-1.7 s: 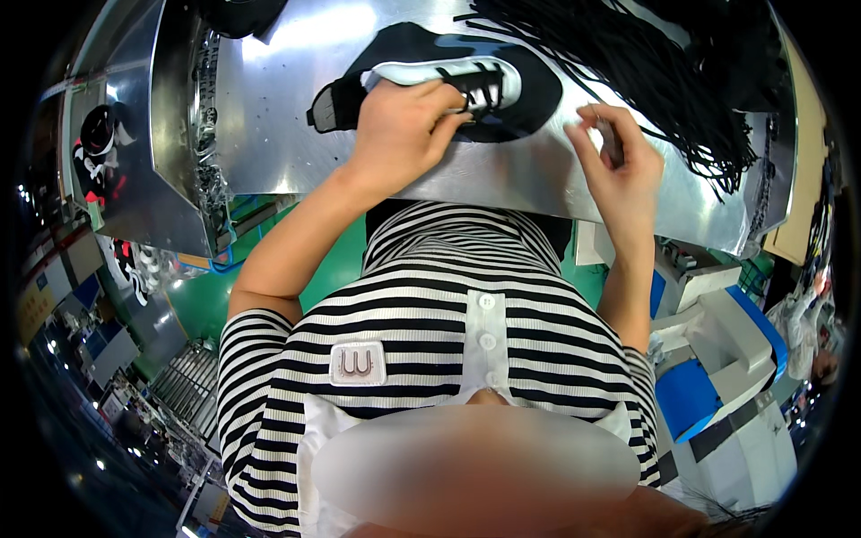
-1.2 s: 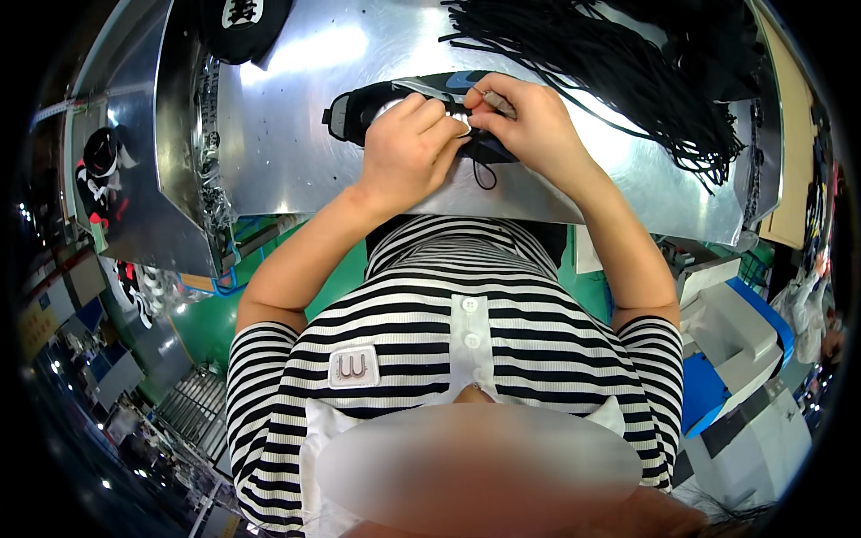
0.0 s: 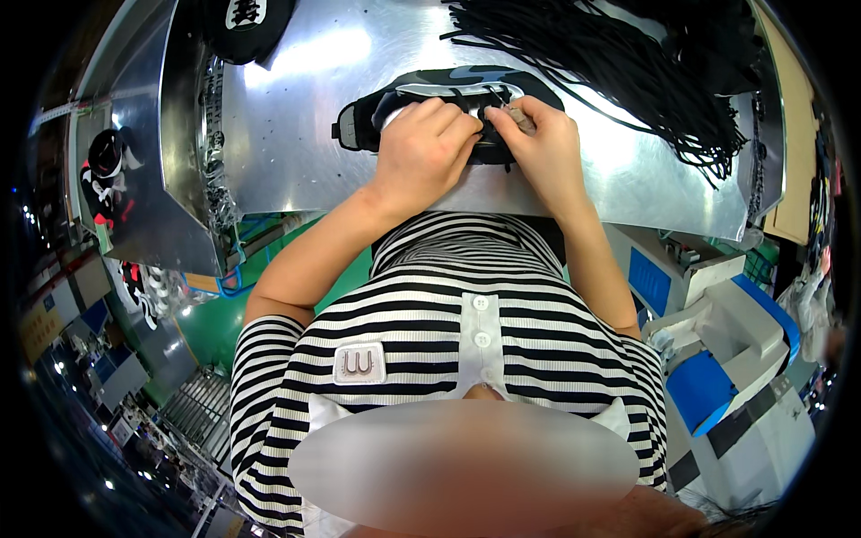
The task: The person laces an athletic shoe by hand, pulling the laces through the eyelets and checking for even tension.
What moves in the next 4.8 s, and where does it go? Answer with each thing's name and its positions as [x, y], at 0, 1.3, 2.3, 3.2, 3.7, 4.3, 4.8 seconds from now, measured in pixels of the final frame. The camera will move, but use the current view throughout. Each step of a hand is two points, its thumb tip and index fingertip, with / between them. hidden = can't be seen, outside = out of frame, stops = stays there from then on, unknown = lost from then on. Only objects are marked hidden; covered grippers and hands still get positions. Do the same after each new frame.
black and blue shoe upper: [451, 114] [428, 124] [445, 135] [431, 107] [434, 114] [435, 116] [442, 124]
black shoelace: [487, 121] [454, 117] [479, 130] [460, 129] [458, 137] [471, 145] [469, 141]
small lacing awl: [518, 116] [525, 164] [496, 48] [500, 121] [494, 135] [487, 134] [488, 111]
left hand: [472, 139]/[472, 131] [427, 113]/[416, 90] [477, 145]/[463, 120] [446, 116]/[445, 99] [456, 129]/[451, 108] [456, 133]/[450, 110] [445, 126]/[445, 97]
right hand: [490, 111]/[505, 121] [493, 166]/[497, 151] [465, 52]/[459, 42] [474, 120]/[468, 125] [466, 140]/[470, 143] [491, 142]/[489, 136] [488, 121]/[492, 107]

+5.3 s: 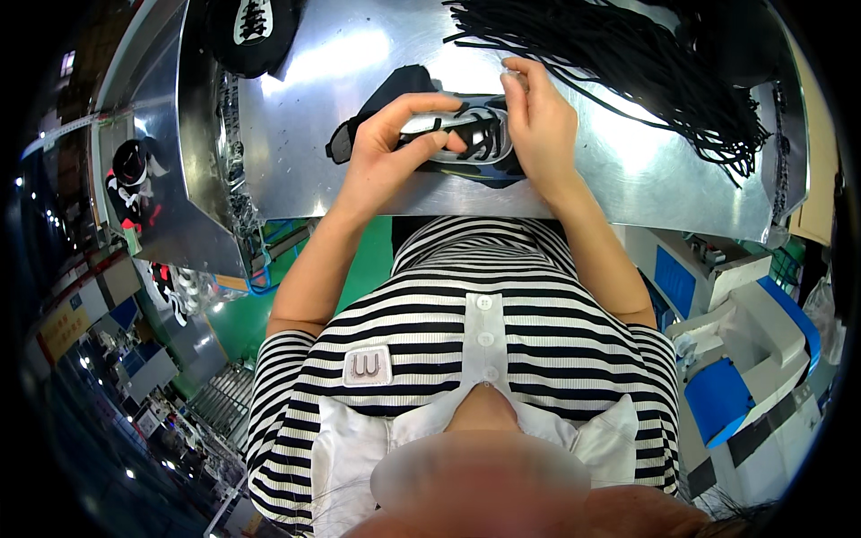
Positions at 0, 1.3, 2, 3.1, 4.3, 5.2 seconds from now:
black and blue shoe upper: [437, 130] [442, 114] [459, 107] stops
black shoelace: [476, 137] [448, 105] [464, 99] [473, 102] [474, 104] [481, 104]
small lacing awl: [511, 75] [466, 107] [464, 138] [516, 121] [515, 109] [485, 144]
left hand: [448, 136]/[456, 106] [427, 100]/[422, 75] [417, 73]/[428, 67] [445, 136]/[444, 110] [459, 141]/[455, 118] [464, 151]/[467, 123]
right hand: [504, 82]/[509, 67] [460, 112]/[450, 94] [463, 153]/[453, 139] [479, 125]/[481, 126] [480, 104]/[478, 101] [486, 145]/[491, 144]

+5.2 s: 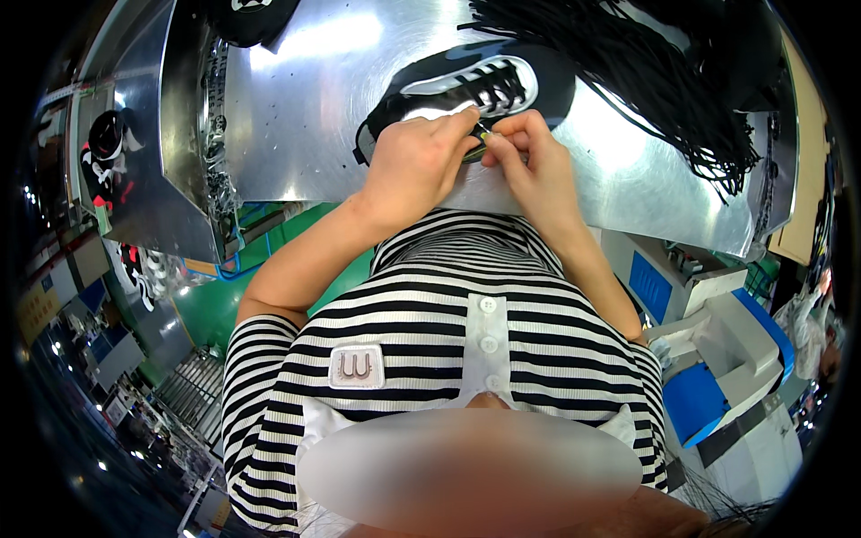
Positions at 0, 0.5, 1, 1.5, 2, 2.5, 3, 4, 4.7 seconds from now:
black and blue shoe upper: [464, 98] [477, 114] [470, 119] [472, 117] [475, 117] [472, 117] [484, 111] [485, 119] [531, 100]
black shoelace: [491, 97] [510, 111] [495, 116] [502, 112] [503, 114] [501, 114] [496, 123] [497, 131] [522, 127]
small lacing awl: [490, 137] [567, 95] [546, 86] [556, 95] [557, 93] [561, 86] [588, 106] [551, 135] [605, 95]
left hand: [469, 143]/[476, 114] [473, 149]/[481, 124] [455, 172]/[417, 158] [472, 146]/[472, 117] [467, 147]/[479, 123] [475, 156]/[459, 123] [443, 119]/[467, 90] [494, 81]/[472, 95] [463, 72]/[450, 15]
right hand: [491, 139]/[496, 138] [559, 104]/[559, 95] [542, 90]/[543, 85] [553, 93]/[545, 87] [551, 90]/[544, 87] [557, 88]/[547, 85] [570, 102]/[573, 97] [529, 138]/[535, 142] [605, 93]/[564, 66]

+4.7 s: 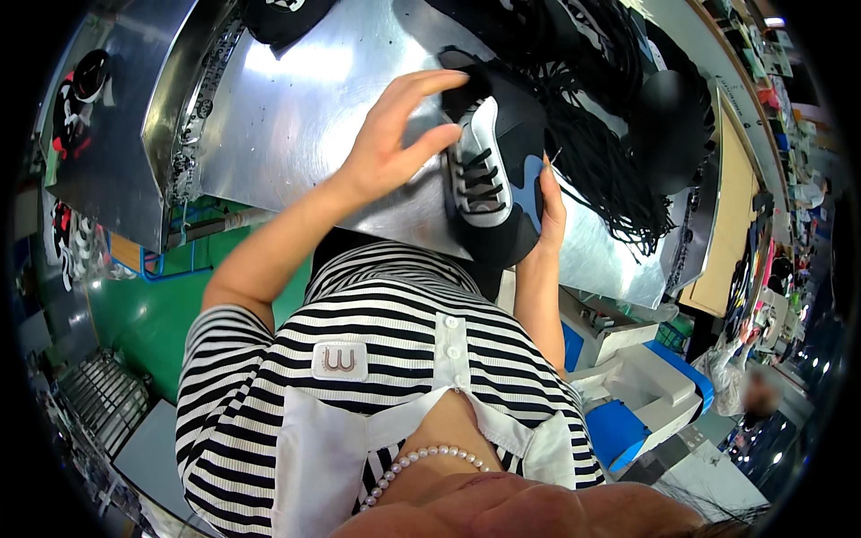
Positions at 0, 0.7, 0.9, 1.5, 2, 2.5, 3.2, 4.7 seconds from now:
black and blue shoe upper: [491, 161] [514, 158] [507, 156] [464, 172] [452, 162] [457, 173] [468, 149] [427, 156]
black shoelace: [479, 182] [521, 166] [512, 164] [452, 209] [469, 180] [457, 205] [472, 158] [449, 163]
small lacing awl: [550, 165] [605, 191] [597, 193] [560, 219] [500, 155] [503, 180] [554, 160] [517, 170]
left hand: [455, 127]/[460, 81] [434, 114]/[460, 104] [420, 116]/[451, 101] [368, 149]/[427, 123] [410, 136]/[431, 128] [431, 152]/[456, 152] [400, 121]/[430, 112] [386, 124]/[422, 123]
right hand: [551, 164]/[523, 139] [591, 189]/[602, 171] [583, 190]/[593, 172] [531, 215]/[536, 196] [478, 158]/[487, 148] [479, 194]/[482, 190] [535, 142]/[553, 154] [494, 157]/[505, 168]

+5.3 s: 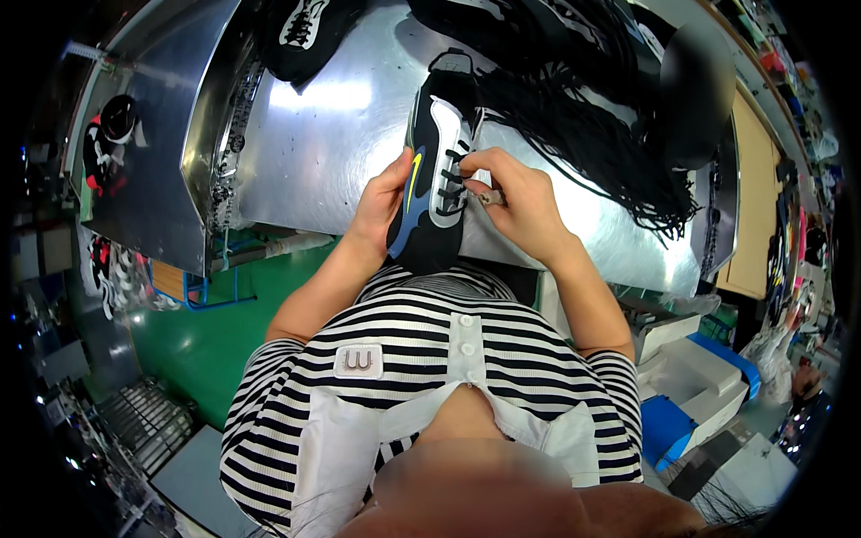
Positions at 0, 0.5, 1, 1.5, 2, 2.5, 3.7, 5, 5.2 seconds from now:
black and blue shoe upper: [437, 172] [468, 189] [464, 178] [489, 162] [391, 115] [294, 32] [290, 39] stops
black shoelace: [453, 182] [487, 204] [475, 197] [494, 163] [412, 139] [299, 17] [284, 32] stops
small lacing awl: [491, 198] [571, 203] [563, 160] [575, 152] [504, 130] [537, 116] hidden [503, 151] [500, 156]
black and blue shoe upper: [471, 16] [471, 16] [471, 16] [471, 16] [471, 16] [471, 16] [398, 142] [428, 140] [429, 143]
black shoelace: hidden hidden hidden hidden hidden hidden [637, 280] [471, 196] [470, 198]
left hand: [406, 151]/[444, 153] [425, 168]/[456, 171] [430, 161]/[468, 171] [408, 138]/[438, 131] [361, 103]/[375, 87] [322, 28]/[322, 6] [461, 208]/[467, 157] [462, 138]/[465, 150] [462, 137]/[466, 143]
right hand: [475, 185]/[469, 167] [525, 206]/[529, 184] [549, 151]/[541, 142] [555, 146]/[558, 135] [490, 128]/[486, 129] [524, 110]/[528, 102] [781, 194]/[773, 173] [476, 146]/[473, 149] [476, 153]/[476, 154]

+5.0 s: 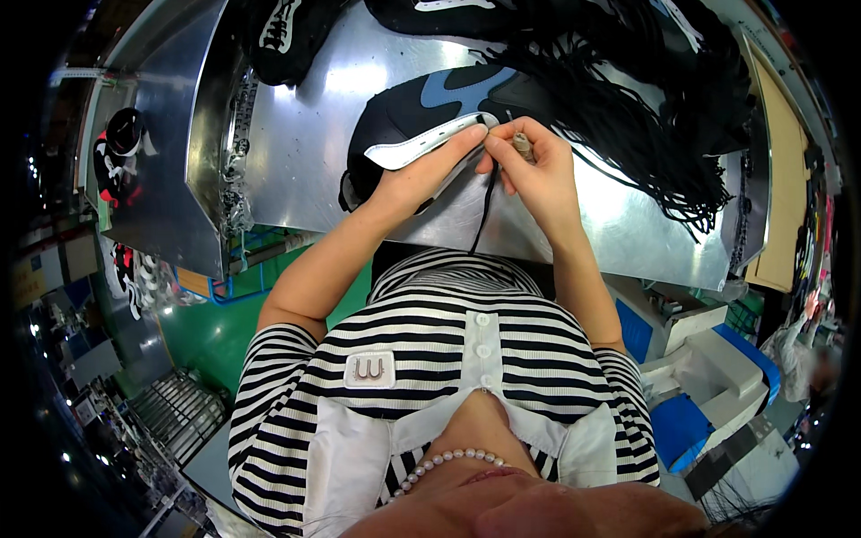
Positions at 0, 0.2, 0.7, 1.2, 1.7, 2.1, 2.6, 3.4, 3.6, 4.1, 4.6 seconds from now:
small lacing awl: [521, 144] [517, 150] [502, 144] [544, 120] [561, 111] [558, 126] [552, 150] [534, 102] [531, 101] [532, 113] [511, 169]
black and blue shoe upper: [437, 134] [439, 137] [426, 142] [436, 145] [418, 130] [421, 91] [440, 144] [442, 139] [446, 139] [459, 139] [470, 135]
black shoelace: [487, 195] [485, 197] [477, 194] [463, 216] [460, 192] [475, 156] [523, 178] [497, 120] [492, 120] [506, 155] [488, 136]
left hand: [473, 131]/[478, 144] [473, 130]/[480, 135] [468, 156]/[472, 146] [462, 126]/[470, 151] [436, 152]/[438, 135] [420, 106]/[426, 86] [440, 161]/[440, 147] [477, 176]/[478, 156] [480, 177]/[477, 163] [488, 148]/[458, 154] [494, 140]/[456, 152]
right hand: [490, 139]/[488, 142] [490, 148]/[490, 148] [500, 151]/[498, 140] [515, 132]/[524, 98] [538, 113]/[540, 114] [463, 206]/[464, 212] [518, 148]/[515, 135] [506, 98]/[502, 91] [503, 97]/[501, 91] [528, 117]/[536, 113] [504, 169]/[513, 166]

